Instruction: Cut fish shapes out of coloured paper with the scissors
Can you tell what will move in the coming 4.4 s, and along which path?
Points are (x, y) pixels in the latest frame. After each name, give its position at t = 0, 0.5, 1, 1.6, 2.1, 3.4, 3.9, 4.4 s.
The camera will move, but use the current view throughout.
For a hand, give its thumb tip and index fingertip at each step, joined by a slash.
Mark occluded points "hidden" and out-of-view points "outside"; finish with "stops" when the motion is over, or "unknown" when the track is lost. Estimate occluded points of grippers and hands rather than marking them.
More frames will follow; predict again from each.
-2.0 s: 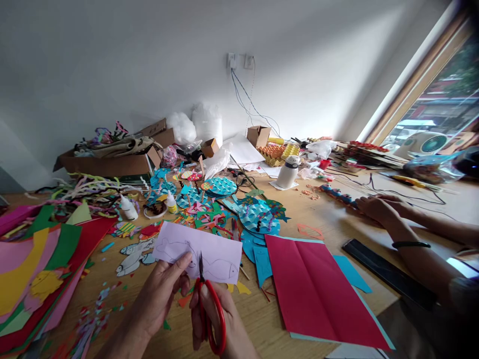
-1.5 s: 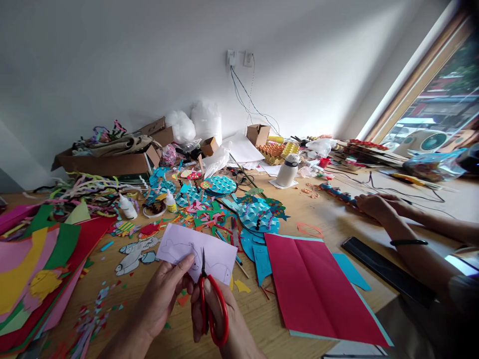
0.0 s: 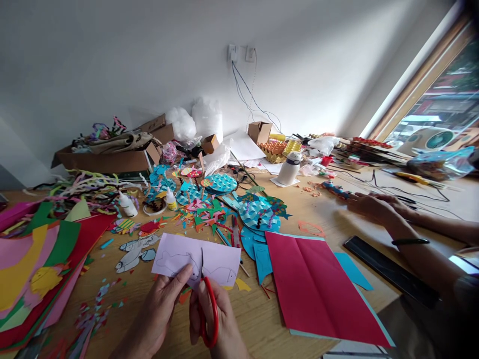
red-handled scissors: (206, 292) (201, 294) (196, 296) (191, 296) (231, 251) (224, 242) (217, 248) (216, 247)
lilac paper piece with fish drawing: (221, 264) (212, 264) (210, 268) (210, 273) (197, 277) (191, 250) (181, 256) (182, 254)
lilac paper piece with fish drawing: (177, 256) (170, 268) (165, 276) (158, 278) (144, 269) (169, 300) stops
left hand: (192, 265)/(190, 263) (186, 277)/(183, 275) (179, 285)/(178, 280) (173, 283)/(175, 275) (165, 271)/(166, 252) (167, 260)/(182, 264) (183, 255)/(184, 246) (185, 264)/(182, 281)
right hand: (204, 279)/(187, 300) (196, 283)/(186, 308) (192, 285)/(182, 311) (191, 286)/(177, 321) (214, 259)/(221, 256) (208, 244)/(214, 244) (200, 251)/(209, 250) (200, 251)/(209, 251)

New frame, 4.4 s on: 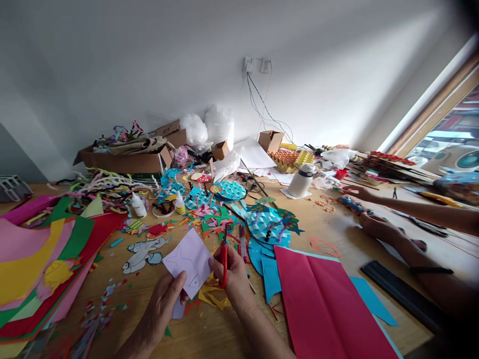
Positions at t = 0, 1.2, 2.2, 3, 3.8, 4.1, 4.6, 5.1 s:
red-handled scissors: (224, 257) (221, 258) (225, 258) (227, 254) (226, 254) (229, 244) (224, 245) (221, 232)
lilac paper piece with fish drawing: (189, 261) (180, 261) (180, 261) (182, 264) (185, 249) (192, 238) (176, 213) (185, 212)
left hand: (191, 273)/(187, 290) (182, 268)/(176, 282) (188, 272)/(186, 279) (188, 273)/(188, 273) (192, 262)/(189, 264) (193, 253)/(191, 266) (190, 235)/(181, 245) (196, 236)/(191, 243)
right hand: (207, 261)/(216, 261) (203, 263)/(212, 262) (209, 260)/(215, 259) (211, 259)/(218, 255) (207, 259)/(216, 256) (210, 250)/(220, 245) (207, 240)/(214, 240) (198, 232)/(209, 232)

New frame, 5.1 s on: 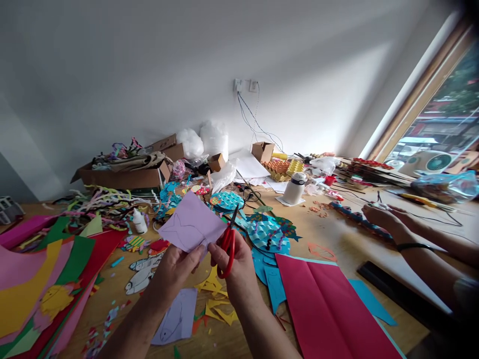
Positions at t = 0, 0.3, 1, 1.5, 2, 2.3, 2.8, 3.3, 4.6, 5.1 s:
red-handled scissors: (228, 243) (225, 260) (212, 290) (212, 291) (213, 291) (213, 291) (213, 290) (214, 292) stops
lilac paper piece with fish drawing: (192, 225) (177, 223) (173, 226) (178, 227) (181, 230) (181, 229) (181, 230) (183, 231) (188, 234) (188, 234)
left hand: (205, 249)/(199, 256) (195, 242)/(187, 255) (195, 245)/(195, 249) (199, 249)/(198, 252) (202, 251)/(201, 253) (202, 252)/(200, 256) (202, 252)/(199, 255) (203, 253)/(200, 258) (205, 254)/(204, 261) (205, 254)/(205, 258)
right hand: (206, 245)/(216, 244) (209, 253)/(213, 261) (200, 284)/(202, 303) (198, 280)/(193, 301) (201, 280)/(194, 301) (202, 279)/(194, 302) (204, 278)/(205, 304) (202, 282)/(197, 305) (205, 284)/(198, 305) (206, 283)/(196, 300)

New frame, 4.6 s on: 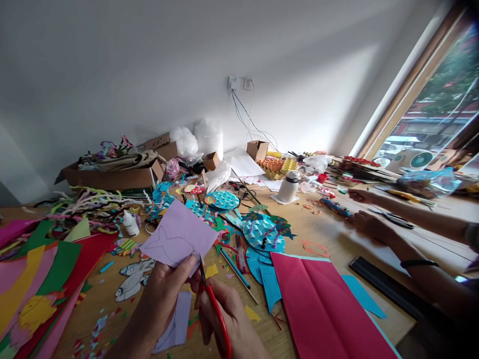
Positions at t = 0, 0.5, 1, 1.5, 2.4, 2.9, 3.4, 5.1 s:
red-handled scissors: (212, 297) (211, 298) (211, 297) (212, 297) (213, 300) (213, 301) (213, 305) (215, 309)
lilac paper piece with fish drawing: (180, 236) (181, 237) (181, 237) (183, 237) (186, 240) (188, 243) (189, 246) (192, 253)
left hand: (198, 257)/(197, 264) (199, 257)/(198, 261) (198, 256)/(199, 260) (199, 258)/(199, 262) (201, 262)/(200, 270) (202, 264)/(199, 273) (198, 263)/(194, 270) (200, 267)/(196, 273)
right hand: (198, 289)/(191, 311) (199, 288)/(189, 306) (201, 289)/(198, 312) (201, 287)/(194, 307) (201, 292)/(191, 307) (202, 294)/(191, 311) (201, 297)/(206, 321) (201, 302)/(206, 329)

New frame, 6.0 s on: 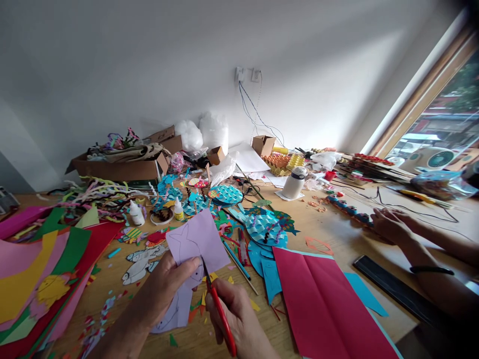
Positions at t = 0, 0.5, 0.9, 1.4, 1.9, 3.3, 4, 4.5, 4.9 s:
lilac paper piece with fish drawing: (197, 245) (197, 245) (199, 246) (201, 246) (201, 246) (203, 254) (204, 258) (205, 261) (205, 262)
left hand: (202, 255)/(207, 242) (198, 253)/(202, 249) (205, 254)/(207, 240) (206, 255)/(208, 247) (206, 255)/(208, 247) (206, 257)/(208, 255) (206, 258)/(210, 257) (209, 261)/(213, 251) (208, 262)/(213, 254)

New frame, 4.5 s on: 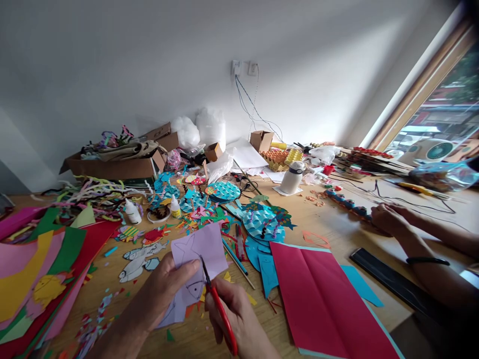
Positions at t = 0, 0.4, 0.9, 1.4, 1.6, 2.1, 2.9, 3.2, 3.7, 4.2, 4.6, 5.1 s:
lilac paper piece with fish drawing: (199, 257) (199, 259) (198, 258) (197, 259) (197, 258) (198, 263) (197, 266) (195, 262) (192, 262) (188, 264) (193, 267) (194, 269)
left hand: (203, 258)/(208, 248) (202, 259)/(208, 250) (200, 259)/(207, 249) (199, 258)/(205, 249) (197, 256)/(204, 249) (200, 260)/(207, 258) (197, 262)/(200, 268) (197, 261)/(198, 265) (191, 257)/(196, 258) (188, 258)/(190, 265) (195, 262)/(204, 256) (197, 264)/(206, 258)
right hand: (204, 292)/(211, 315) (204, 293)/(213, 318) (203, 293)/(207, 315) (203, 293)/(215, 317) (203, 293)/(213, 317) (203, 296)/(215, 318) (201, 297)/(216, 319) (199, 302)/(213, 321) (206, 305)/(220, 323) (205, 299)/(220, 320) stops

